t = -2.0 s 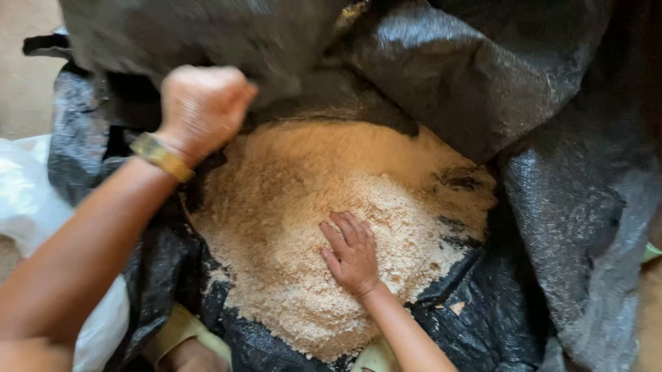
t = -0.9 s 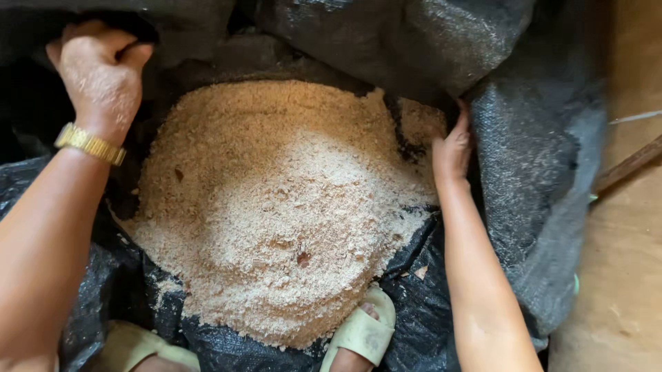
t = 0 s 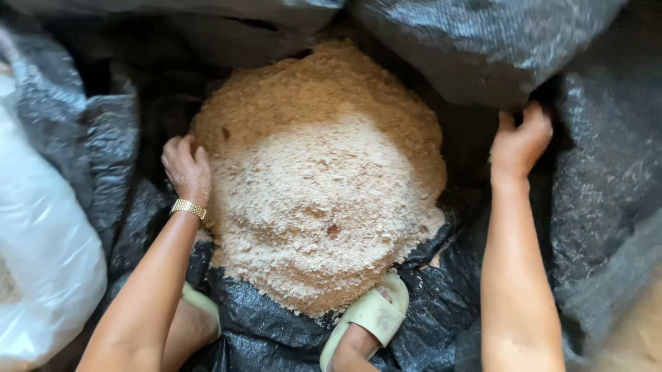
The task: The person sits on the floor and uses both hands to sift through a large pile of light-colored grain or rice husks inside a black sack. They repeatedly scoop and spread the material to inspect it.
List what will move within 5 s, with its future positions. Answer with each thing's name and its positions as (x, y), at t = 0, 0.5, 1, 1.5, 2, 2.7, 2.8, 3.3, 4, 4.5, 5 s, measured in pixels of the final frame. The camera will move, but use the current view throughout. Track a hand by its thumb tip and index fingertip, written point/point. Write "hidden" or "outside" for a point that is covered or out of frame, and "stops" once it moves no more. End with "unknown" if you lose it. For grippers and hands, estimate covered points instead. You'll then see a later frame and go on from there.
black woven plastic sack: (362, 134) (339, 154) stops
left hand: (202, 150)/(192, 136) (207, 133)/(205, 129) (227, 145)/(225, 140) (301, 192)/(307, 186) (310, 209)/(315, 226) (324, 219)/(307, 237) (321, 213)/(312, 234) (317, 216)/(327, 237) (332, 230)/(337, 251) (328, 229)/(331, 248) (291, 191)/(295, 201)
right hand: (503, 113)/(517, 110) (410, 161)/(421, 150) (323, 199)/(333, 171) (311, 197)/(313, 207) (321, 216)/(319, 233) (327, 242)/(332, 236) (330, 233)/(327, 218) (325, 226)/(327, 237) (330, 237)/(334, 246) (336, 230)/(332, 248) (340, 215)/(340, 208)

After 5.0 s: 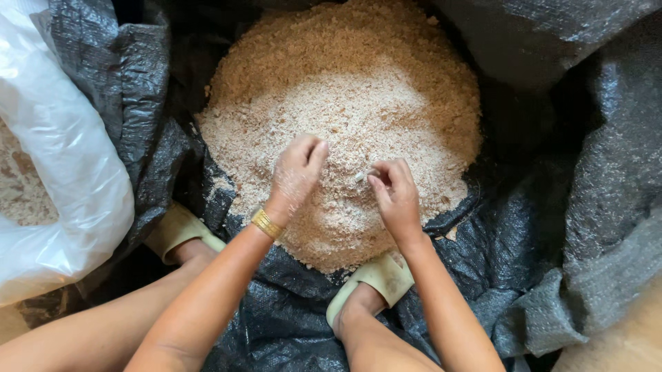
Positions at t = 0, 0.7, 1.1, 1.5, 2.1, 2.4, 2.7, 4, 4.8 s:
left hand: (323, 145)/(325, 156) (301, 162)/(290, 140) (280, 165)/(269, 146) (283, 172)/(270, 154) (306, 165)/(283, 147) (322, 141)/(293, 128) (311, 121)/(300, 122) (276, 139)/(286, 164) (279, 156)/(288, 160)
right hand: (370, 176)/(371, 168) (372, 178)/(372, 178) (388, 177)/(387, 184) (365, 189)/(369, 168) (345, 192)/(329, 189) (337, 171)/(339, 166) (342, 154)/(351, 143) (369, 166)/(374, 183) (386, 169)/(393, 152)

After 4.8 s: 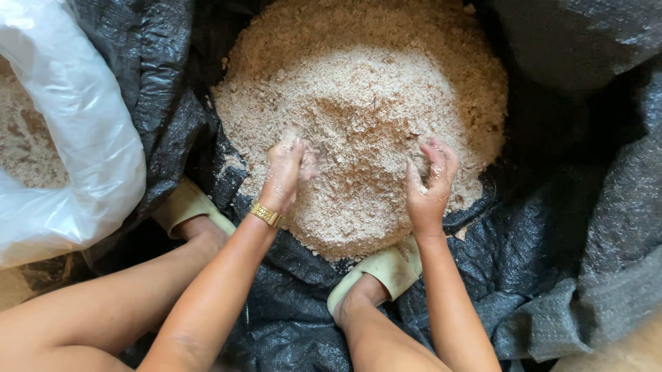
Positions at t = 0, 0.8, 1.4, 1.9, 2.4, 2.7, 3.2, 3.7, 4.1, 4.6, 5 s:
left hand: (297, 139)/(306, 144) (283, 149)/(288, 150) (291, 159)/(278, 138) (285, 160)/(273, 140) (256, 138)/(242, 119) (240, 108)/(227, 94) (260, 96)/(246, 93) (319, 120)/(297, 107) (354, 116)/(351, 102) (351, 106)/(333, 113) (329, 126)/(337, 134)
right hand: (411, 162)/(422, 145) (407, 198)/(435, 181) (412, 210)/(431, 203) (440, 202)/(442, 200) (494, 227)/(501, 222) (458, 236)/(493, 217) (402, 186)/(436, 163) (370, 168)/(404, 144) (382, 142)/(396, 124) (386, 137)/(401, 134) (394, 139)/(391, 143)

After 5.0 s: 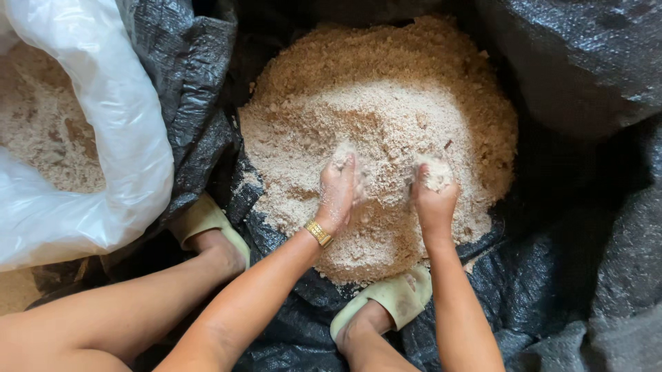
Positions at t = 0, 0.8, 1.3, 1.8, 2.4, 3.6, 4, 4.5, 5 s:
left hand: (352, 150)/(359, 158) (304, 124)/(312, 139) (307, 91)/(291, 93) (343, 110)/(349, 131) (330, 148)/(329, 141) (307, 158)/(309, 161) (294, 156)/(301, 175) (274, 128)/(278, 131) (273, 131)/(261, 125)
right hand: (412, 167)/(409, 170) (366, 165)/(383, 143) (371, 172)/(388, 144) (372, 171)/(388, 145) (371, 171)/(389, 144) (376, 172)/(392, 144) stops

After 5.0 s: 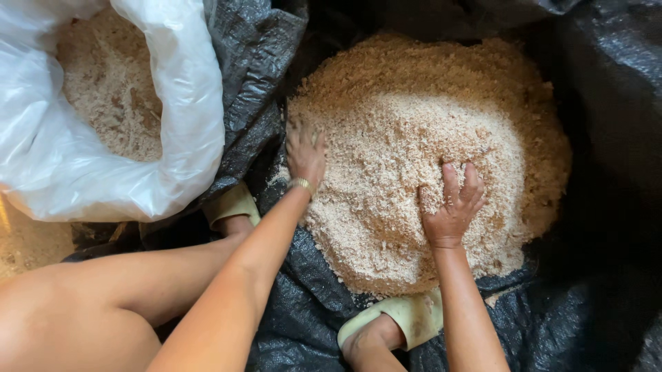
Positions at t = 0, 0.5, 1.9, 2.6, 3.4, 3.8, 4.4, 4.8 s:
left hand: (324, 131)/(312, 123) (367, 165)/(347, 156) (371, 150)/(376, 157) (351, 160)/(349, 163) (336, 192)/(318, 184) (363, 162)/(341, 157) (396, 138)/(390, 145) (332, 165)/(340, 177)
right hand: (421, 190)/(443, 166) (424, 187)/(447, 166) (433, 198)/(443, 185) (437, 193)/(447, 183) (432, 192)/(448, 182) (433, 188)/(448, 182) (445, 196)/(453, 179) (441, 202)/(459, 174)

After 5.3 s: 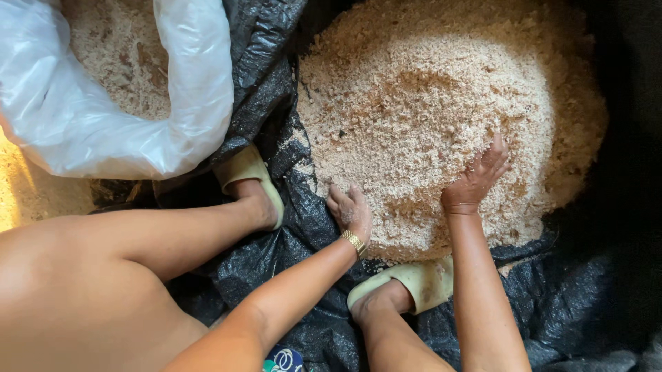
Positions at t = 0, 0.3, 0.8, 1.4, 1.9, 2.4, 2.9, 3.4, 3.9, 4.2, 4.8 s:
left hand: (354, 185)/(333, 184) (365, 155)/(355, 164) (402, 129)/(385, 121) (389, 112)/(398, 119) (367, 129)/(376, 147) (356, 185)/(343, 183) (362, 191)/(346, 195) (381, 161)/(373, 163) (395, 158)/(396, 138) (388, 121)/(401, 131) (399, 164)/(400, 146)
right hand: (443, 154)/(478, 141) (444, 152)/(481, 139) (461, 158)/(483, 139) (458, 165)/(483, 140) (471, 173)/(484, 136) (434, 207)/(457, 176) (388, 208)/(384, 238) (400, 186)/(409, 203) (411, 185)/(422, 170) (414, 179)/(423, 169) (431, 171)/(438, 159)

